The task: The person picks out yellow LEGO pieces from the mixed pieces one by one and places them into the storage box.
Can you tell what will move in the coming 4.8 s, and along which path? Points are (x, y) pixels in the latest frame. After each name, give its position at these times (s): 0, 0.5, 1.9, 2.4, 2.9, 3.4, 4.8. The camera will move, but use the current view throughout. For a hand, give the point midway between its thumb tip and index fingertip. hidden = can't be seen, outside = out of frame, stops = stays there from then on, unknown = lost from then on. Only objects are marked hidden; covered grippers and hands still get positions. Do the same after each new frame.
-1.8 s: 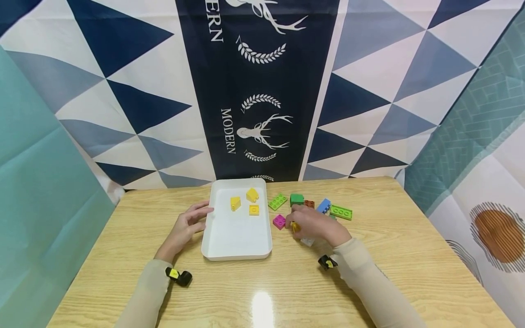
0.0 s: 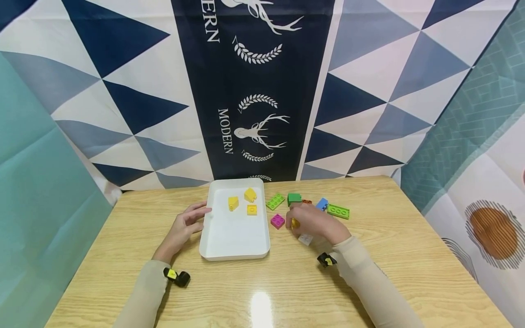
flat square yellow LEGO piece: (294, 223) (295, 215) (291, 206) (288, 206) (286, 200) (281, 200) (249, 199)
right hand: (299, 231) (298, 220) (291, 208) (289, 209) (288, 203) (282, 205) (250, 205)

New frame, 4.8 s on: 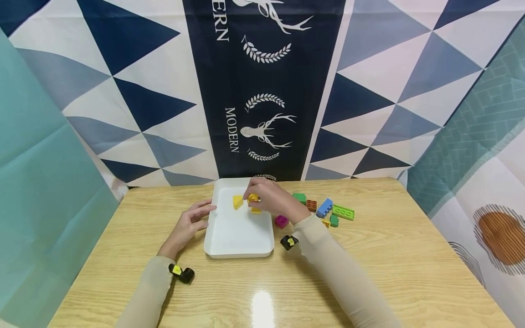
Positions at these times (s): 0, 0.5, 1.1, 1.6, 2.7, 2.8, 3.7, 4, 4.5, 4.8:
flat square yellow LEGO piece: (254, 198) (242, 198) (240, 203) (240, 209) (238, 212) stops
right hand: (255, 204) (243, 204) (243, 209) (244, 216) (245, 221) (246, 221) (244, 221) (241, 217) stops

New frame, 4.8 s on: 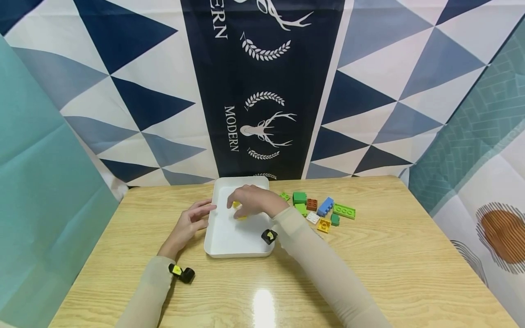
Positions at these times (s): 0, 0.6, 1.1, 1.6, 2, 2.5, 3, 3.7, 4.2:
right hand: (240, 213) (246, 214) (258, 215) (270, 216) (279, 216) (288, 219) (300, 215) (321, 209) (325, 222)

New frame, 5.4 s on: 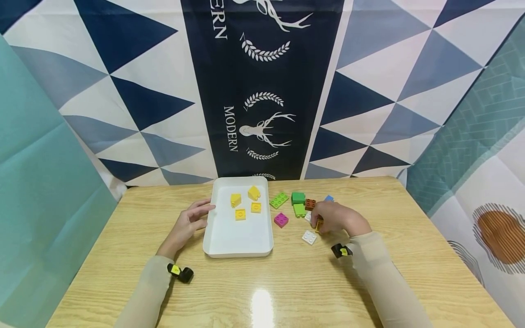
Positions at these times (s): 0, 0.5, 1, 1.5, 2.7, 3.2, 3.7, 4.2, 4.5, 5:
flat square yellow LEGO piece: (318, 225) (318, 225) (319, 225) (318, 217) (314, 197) (314, 190) (309, 188) (298, 189) (289, 187) (276, 191)
right hand: (327, 231) (329, 231) (330, 231) (327, 223) (317, 200) (316, 196) (312, 194) (301, 193) (292, 193) (279, 197)

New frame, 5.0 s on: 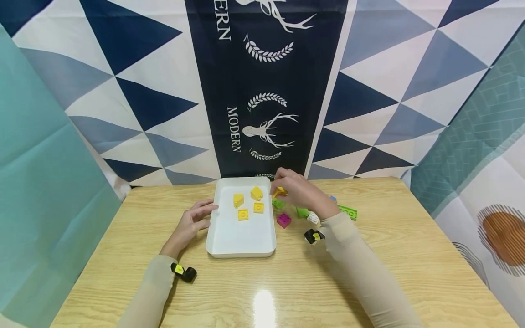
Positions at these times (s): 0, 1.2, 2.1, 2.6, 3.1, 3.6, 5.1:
flat square yellow LEGO piece: (279, 191) (255, 196) (251, 216) (254, 227) stops
right hand: (282, 197) (259, 204) (260, 222) (263, 229) (262, 232) (262, 231) (255, 223)

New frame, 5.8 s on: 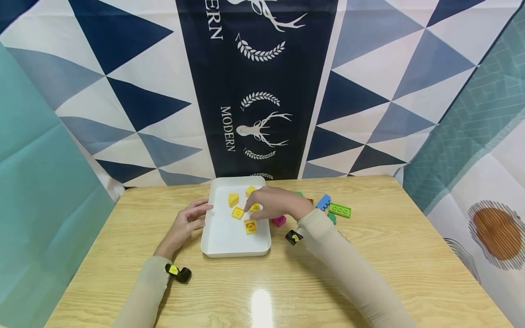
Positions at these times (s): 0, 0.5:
right hand: (256, 216) (276, 208)

